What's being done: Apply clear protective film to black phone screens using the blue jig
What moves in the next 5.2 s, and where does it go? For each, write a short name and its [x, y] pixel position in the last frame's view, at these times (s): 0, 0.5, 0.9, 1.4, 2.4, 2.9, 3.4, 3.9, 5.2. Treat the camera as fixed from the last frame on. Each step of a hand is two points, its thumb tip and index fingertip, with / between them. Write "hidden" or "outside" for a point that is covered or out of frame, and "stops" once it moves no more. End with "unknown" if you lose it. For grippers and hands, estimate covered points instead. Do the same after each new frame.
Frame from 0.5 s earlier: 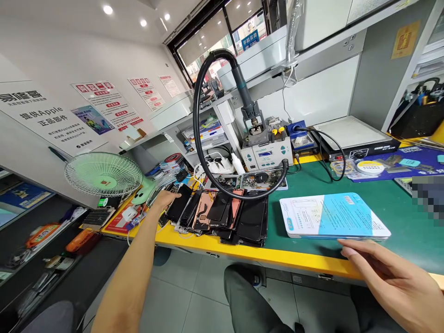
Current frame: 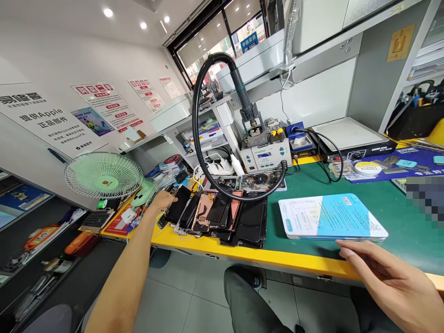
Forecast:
black phone screen with copper back: hidden hidden [246, 243] [258, 248] [246, 220] [250, 227] [244, 227] [250, 215] [283, 225]
black phone screen with gray back and flex cable: [178, 204] [176, 199] [222, 232] [233, 214] [243, 218] [248, 224] [242, 225] [225, 228] [188, 210]
left hand: [180, 193]/[178, 191] [168, 205]/[166, 205] [205, 251]/[213, 252] [220, 242]/[224, 234] [260, 232]/[246, 214] [261, 240]/[246, 212] [254, 244]/[245, 215] [234, 256]/[234, 229] [187, 197]/[186, 197]

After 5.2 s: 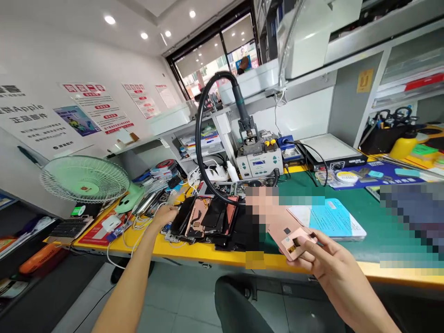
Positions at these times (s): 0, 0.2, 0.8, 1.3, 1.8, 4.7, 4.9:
black phone screen with copper back: [279, 225] [277, 224] [279, 241] [287, 244] [324, 218] [305, 215] [305, 215]
small white cleaning wipe: hidden hidden hidden hidden hidden [352, 310] [357, 227]
left hand: [182, 202]/[179, 202] [195, 200]/[194, 207] [258, 238]/[256, 232] [271, 244]/[272, 239] [274, 230]/[276, 224] [329, 292]/[353, 285] [303, 251]/[313, 238]
right hand: [299, 233]/[291, 235] [301, 235]/[289, 234] [346, 262]/[333, 224] [347, 257]/[336, 262] [381, 226]/[373, 227] [356, 311]/[355, 313] [359, 235]/[358, 241]

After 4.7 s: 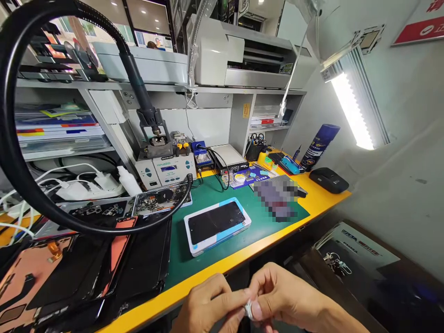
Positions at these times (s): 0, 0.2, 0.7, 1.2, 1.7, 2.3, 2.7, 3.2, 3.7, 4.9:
small white cleaning wipe: [249, 308] [248, 220] [233, 215] [211, 224] [198, 228] [194, 217] [187, 220] [209, 206] hidden [241, 194]
left hand: [234, 300]/[249, 281] [213, 264]/[220, 247] [203, 260]/[210, 247] [194, 269]/[205, 261] [186, 270]/[199, 270] [195, 270]/[207, 255] [195, 270]/[207, 257] [196, 270]/[209, 258] [196, 269]/[207, 258] [200, 264]/[211, 258]
right hand: [252, 308]/[250, 306] [250, 227]/[249, 232] [232, 221]/[230, 226] [214, 232]/[210, 236] [201, 236]/[196, 241] [200, 222]/[200, 227] [194, 216]/[193, 222] [207, 210]/[208, 219] [210, 216]/[206, 220] [241, 195]/[239, 198]

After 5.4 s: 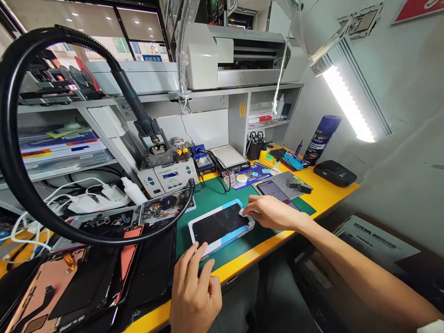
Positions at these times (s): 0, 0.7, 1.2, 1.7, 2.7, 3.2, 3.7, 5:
small white cleaning wipe: [243, 212] [240, 217] [222, 222] [210, 219] [212, 265] hidden hidden hidden
yellow solvent dispenser bottle: [264, 156] [264, 156] [264, 156] [264, 156] [264, 156] [264, 156] [265, 154] [281, 162]
left hand: [206, 268]/[217, 261] [206, 270]/[217, 262] [206, 270]/[217, 263] [206, 272]/[216, 263] [208, 269]/[207, 254] unknown
right hand: [250, 211]/[242, 214] [250, 231]/[238, 225] [235, 229]/[225, 226] [220, 235]/[211, 232] [227, 263]/[214, 267] [261, 164]/[261, 160] [262, 150]/[267, 151] [277, 163]/[278, 158]

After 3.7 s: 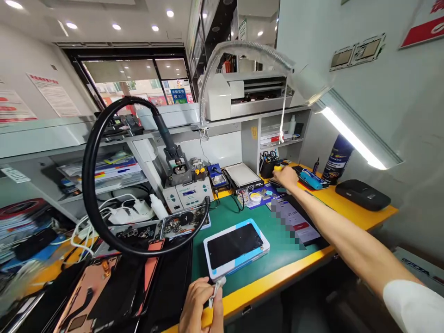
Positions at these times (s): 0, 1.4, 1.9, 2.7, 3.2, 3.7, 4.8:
small white cleaning wipe: hidden hidden hidden [239, 298] [252, 325] [249, 230] [253, 228]
yellow solvent dispenser bottle: [278, 172] [295, 182] [277, 173] stops
right hand: [274, 169]/[280, 169] [290, 182]/[291, 177] [271, 168]/[276, 166] [244, 300]/[241, 304] outside/[263, 327] [249, 227]/[251, 232] [255, 228]/[251, 229]

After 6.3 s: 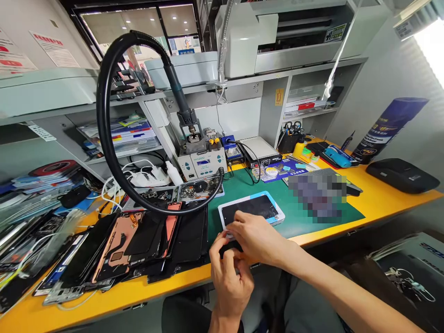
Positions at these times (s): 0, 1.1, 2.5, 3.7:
small white cleaning wipe: [230, 234] [241, 198] [267, 199] [226, 200]
right hand: [237, 231]/[235, 235] [243, 197]/[247, 204] [275, 201]/[267, 204] [231, 207]/[229, 210]

